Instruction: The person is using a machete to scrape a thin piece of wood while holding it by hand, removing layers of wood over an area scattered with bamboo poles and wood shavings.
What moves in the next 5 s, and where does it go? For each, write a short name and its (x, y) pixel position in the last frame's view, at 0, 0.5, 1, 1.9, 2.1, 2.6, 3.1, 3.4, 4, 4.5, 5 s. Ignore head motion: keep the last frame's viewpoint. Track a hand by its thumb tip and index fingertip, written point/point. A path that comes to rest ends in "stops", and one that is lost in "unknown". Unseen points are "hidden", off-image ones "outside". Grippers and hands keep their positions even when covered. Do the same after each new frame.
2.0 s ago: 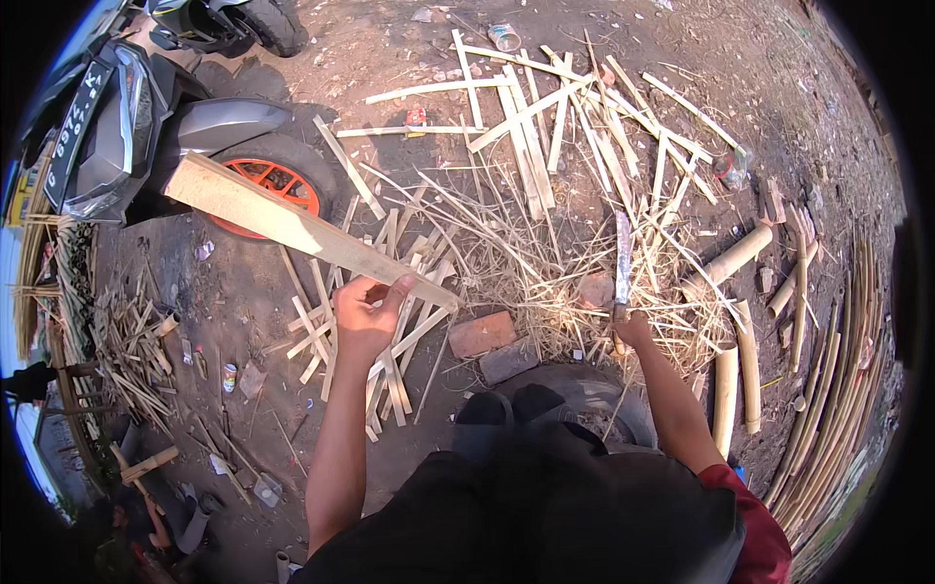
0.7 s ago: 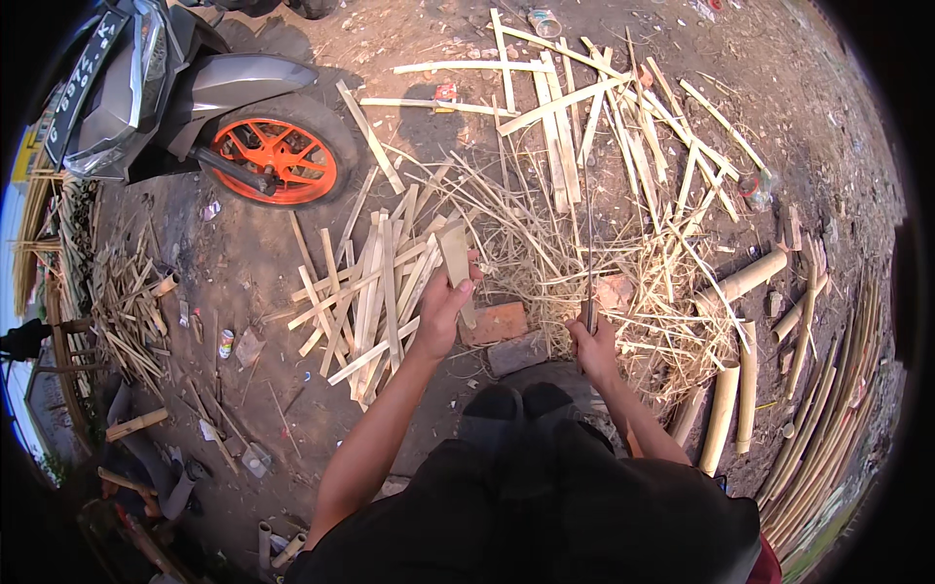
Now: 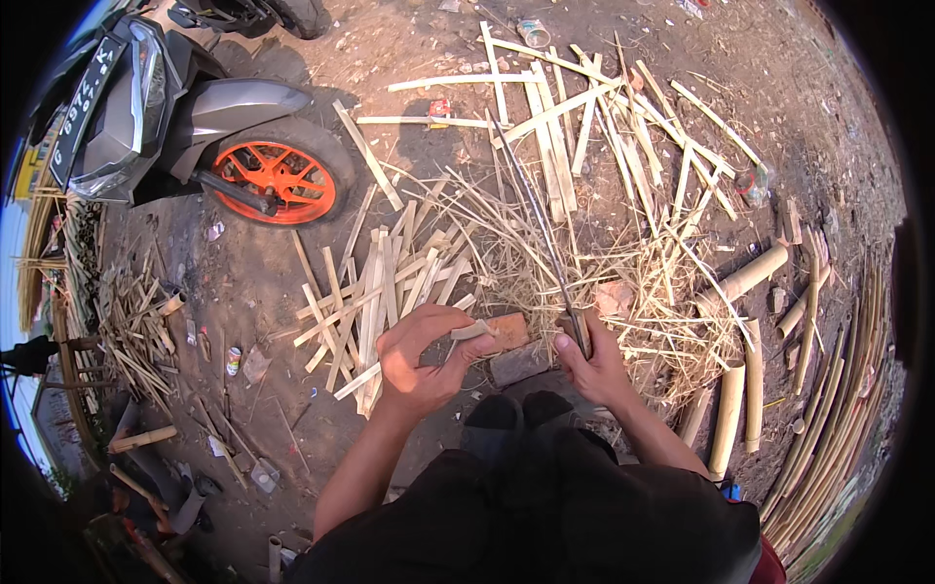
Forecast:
machete with wooden handle: (546, 241) (450, 296) (439, 339) (451, 341) (453, 340) (481, 319) (568, 356) (532, 313) (528, 338) (549, 341) (555, 339)
flat bamboo strip: (473, 331) (487, 335) (477, 350) (494, 356) (497, 353) (485, 333) (507, 325) (521, 319) (537, 324) (548, 322) (562, 307)
left hand: (482, 339)/(467, 317) (496, 355)/(478, 340) (499, 354)/(473, 343) (514, 359)/(487, 351) (513, 360)/(489, 350) (443, 317)/(422, 288) (606, 183)/(629, 47) (545, 185)/(558, 103) (509, 292)/(485, 300) (545, 371)/(571, 306) (552, 350)/(580, 301)
right hand: (555, 341)/(562, 334) (573, 403)/(569, 367) (567, 425)/(565, 389) (577, 433)/(577, 396) (579, 430)/(580, 393) (596, 412)/(609, 386) (590, 405)/(620, 391) (593, 389)/(618, 380) (595, 399)/(614, 394) (592, 403)/(616, 409) (593, 391)/(609, 394)

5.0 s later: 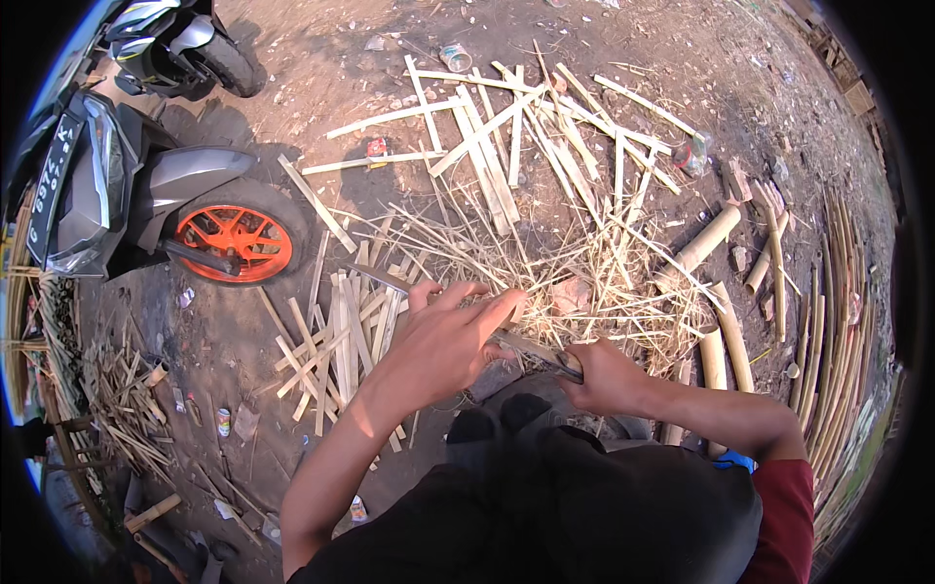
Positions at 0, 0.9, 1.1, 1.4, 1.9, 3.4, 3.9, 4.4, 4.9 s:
machete with wooden handle: (508, 340) (494, 357) (487, 334) (491, 340) (482, 336) (455, 339) (483, 343) (499, 351) (497, 359)
flat bamboo strip: (514, 311) (502, 336) (499, 322) (495, 323) (502, 322) (459, 323) (467, 319) (483, 300) (474, 299)
left hand: (504, 349)/(520, 301) (484, 373)/(513, 328) (481, 348)/(508, 308) (485, 349)/(515, 307) (493, 351)/(508, 306) (437, 278)/(418, 234) (478, 300)/(474, 304) (507, 295)/(505, 308) (497, 295)/(496, 294)
right hand: (558, 383)/(576, 382) (544, 398)/(560, 394) (545, 390)/(574, 393) (551, 380)/(565, 378) (540, 385)/(564, 390) (521, 376)/(533, 376) (489, 382)/(509, 389) stops

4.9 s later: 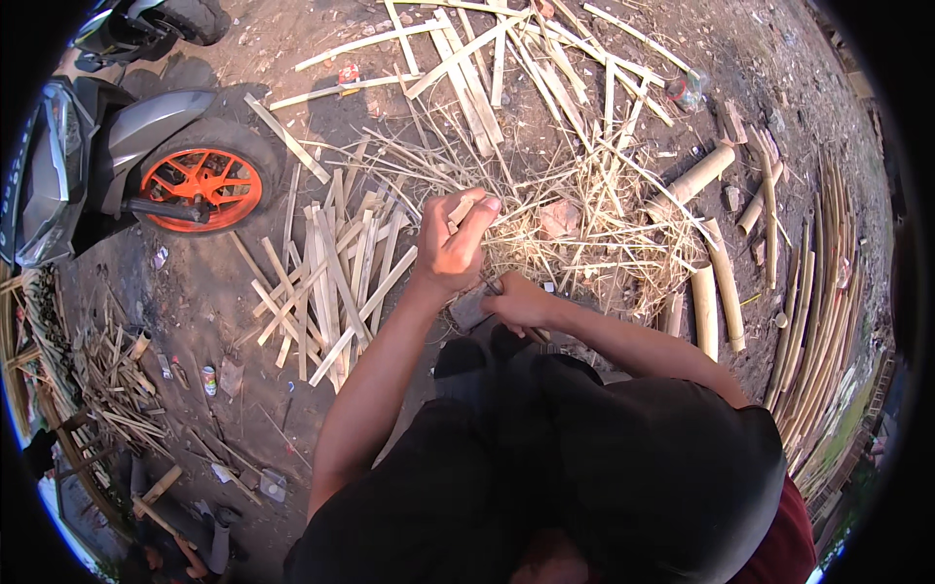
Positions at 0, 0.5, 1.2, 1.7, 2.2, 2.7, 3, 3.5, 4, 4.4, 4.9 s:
machete with wooden handle: (486, 283) (492, 277) (487, 282) (424, 237) (426, 242) (412, 243) (413, 242) (421, 245) (424, 252) (428, 257) (434, 262)
flat bamboo strip: (462, 213) (476, 201) (481, 223) (485, 224) (490, 238) (475, 228) (478, 228) (480, 236) (485, 242) (454, 196) (489, 240)
left hand: (489, 208)/(488, 207) (507, 212)/(501, 210) (513, 226)/(509, 231) (512, 227)/(503, 235) (520, 226)/(498, 248) (506, 220)/(495, 233) (513, 227)/(497, 238) (509, 227)/(492, 243) (510, 234)/(496, 249) (482, 203)/(473, 219) (506, 227)/(490, 248)
right hand: (484, 305)/(505, 317) (497, 294)/(511, 301) (495, 298)/(507, 299) (501, 304)/(513, 309) (496, 308)/(508, 310) (494, 303)/(505, 299) (495, 302)/(509, 311) (488, 301)/(499, 307) (488, 298)/(502, 303) (490, 296)/(502, 302) (495, 299)/(503, 293)

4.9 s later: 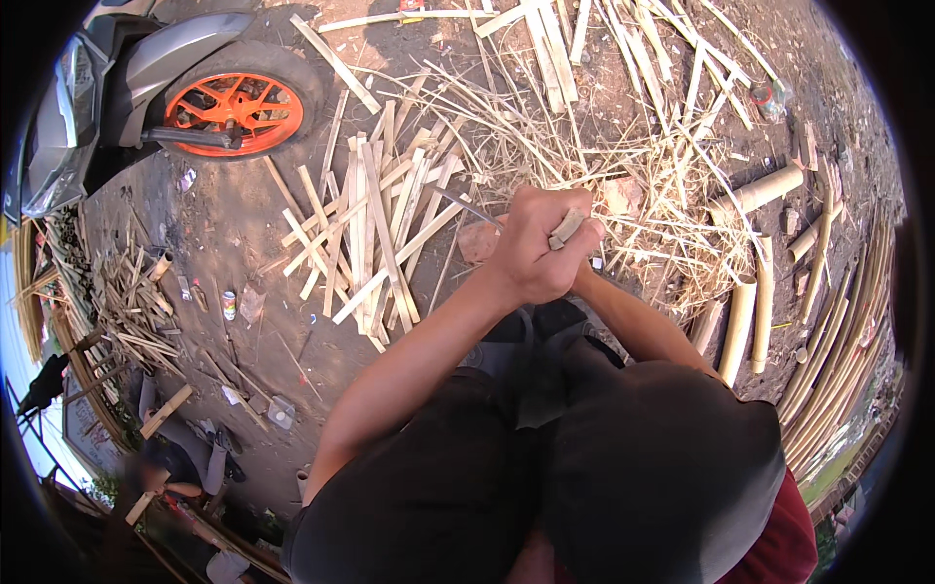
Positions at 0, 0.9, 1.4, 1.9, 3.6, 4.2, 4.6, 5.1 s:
machete with wooden handle: (482, 215) (566, 227) (530, 236) (556, 243) (552, 232) (566, 257) (584, 170) (545, 250)
flat bamboo strip: (565, 229) (524, 186) (454, 166) (454, 158) (458, 220) (466, 212) (476, 217) (482, 230)
left hand: (588, 220)/(564, 237) (556, 173)/(541, 193) (406, 132)/(439, 106) (405, 116)/(405, 112) (374, 173)/(375, 215) (370, 153)/(382, 189) (381, 155)/(388, 190) (411, 165)/(418, 202)
right hand: (541, 265)/(549, 260) (570, 239)/(579, 232) (568, 277)/(587, 275) (590, 288)/(608, 297) (578, 279)/(587, 280) (587, 267)/(602, 292) (597, 241)/(600, 281) (589, 265)/(602, 293)

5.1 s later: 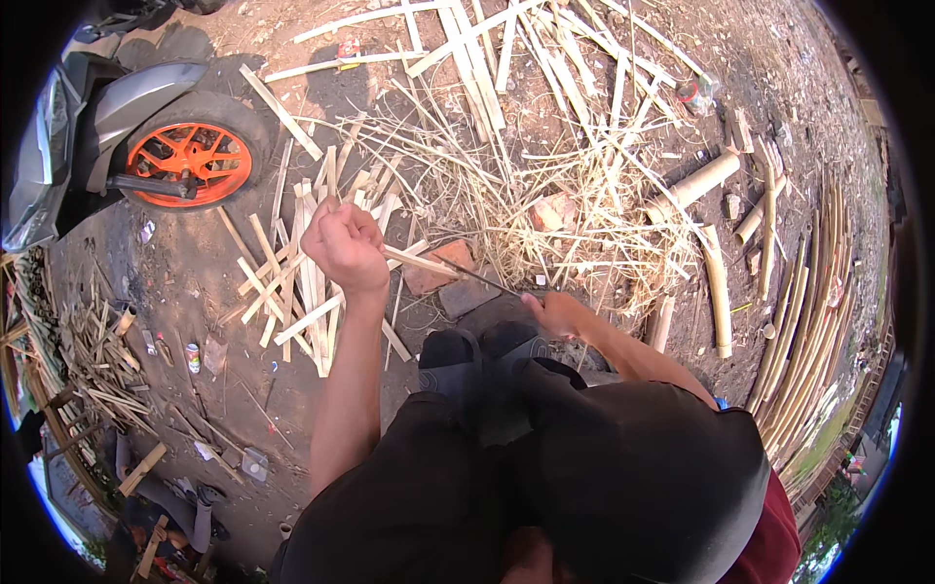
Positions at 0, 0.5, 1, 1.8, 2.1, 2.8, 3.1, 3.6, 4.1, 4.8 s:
machete with wooden handle: (482, 279) (493, 265) (481, 234) (474, 253) (494, 124) (452, 189) (487, 262) (452, 221) (512, 251) (497, 248)
flat bamboo strip: (406, 258) (384, 253) (376, 232) (390, 223) (397, 218) (385, 232) (387, 230) (392, 229) (408, 219) (401, 215)
left hand: (339, 206)/(348, 239) (300, 231)/(304, 265) (310, 208)/(314, 240) (334, 179)/(336, 206) (339, 174)/(340, 201) (311, 197)/(317, 221) (322, 194)/(327, 219) (323, 182)/(327, 205) (330, 180)/(338, 206) (364, 188)/(358, 216)
right hand: (525, 287)/(543, 312) (524, 291)/(548, 306) (507, 257)/(533, 269) (494, 261)/(513, 282) (515, 208)/(513, 241) (495, 228)/(510, 258) (512, 275)/(529, 299) (501, 248)/(521, 277) (532, 267)/(554, 307) (518, 278)/(526, 274)

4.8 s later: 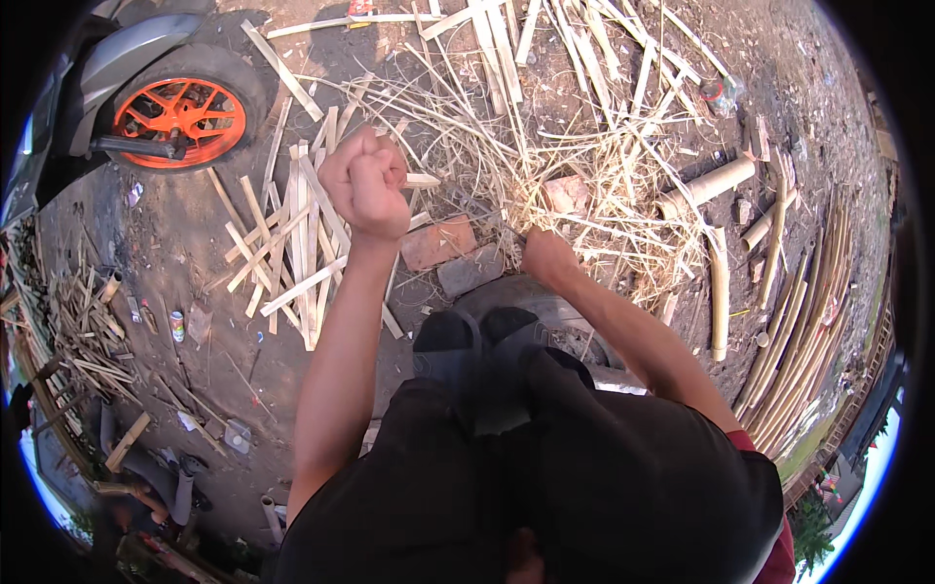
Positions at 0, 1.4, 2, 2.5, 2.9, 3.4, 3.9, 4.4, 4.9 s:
machete with wooden handle: (507, 222) (474, 54) (466, 214) (489, 234) (489, 231) (491, 220) (504, 247) (509, 205) (567, 12)
flat bamboo strip: (415, 181) (423, 188) (432, 198) (394, 210) (399, 192) (403, 190) (416, 198) (429, 159) (372, 143)
left hand: (373, 147)/(364, 180) (395, 155)/(381, 184) (394, 178)/(386, 206) (344, 208)/(341, 233) (361, 152)/(356, 192) (338, 127)/(343, 161) (359, 122)/(372, 149) (449, 127)/(441, 160) (326, 84)/(340, 106)
right hand: (527, 256)/(536, 252) (488, 105)/(506, 156) (487, 236)/(511, 254) (497, 256)/(520, 257) (502, 261)/(522, 262) (505, 245)/(518, 259) (521, 252)/(542, 275) (528, 226)/(549, 252) (579, 34)/(559, 99)

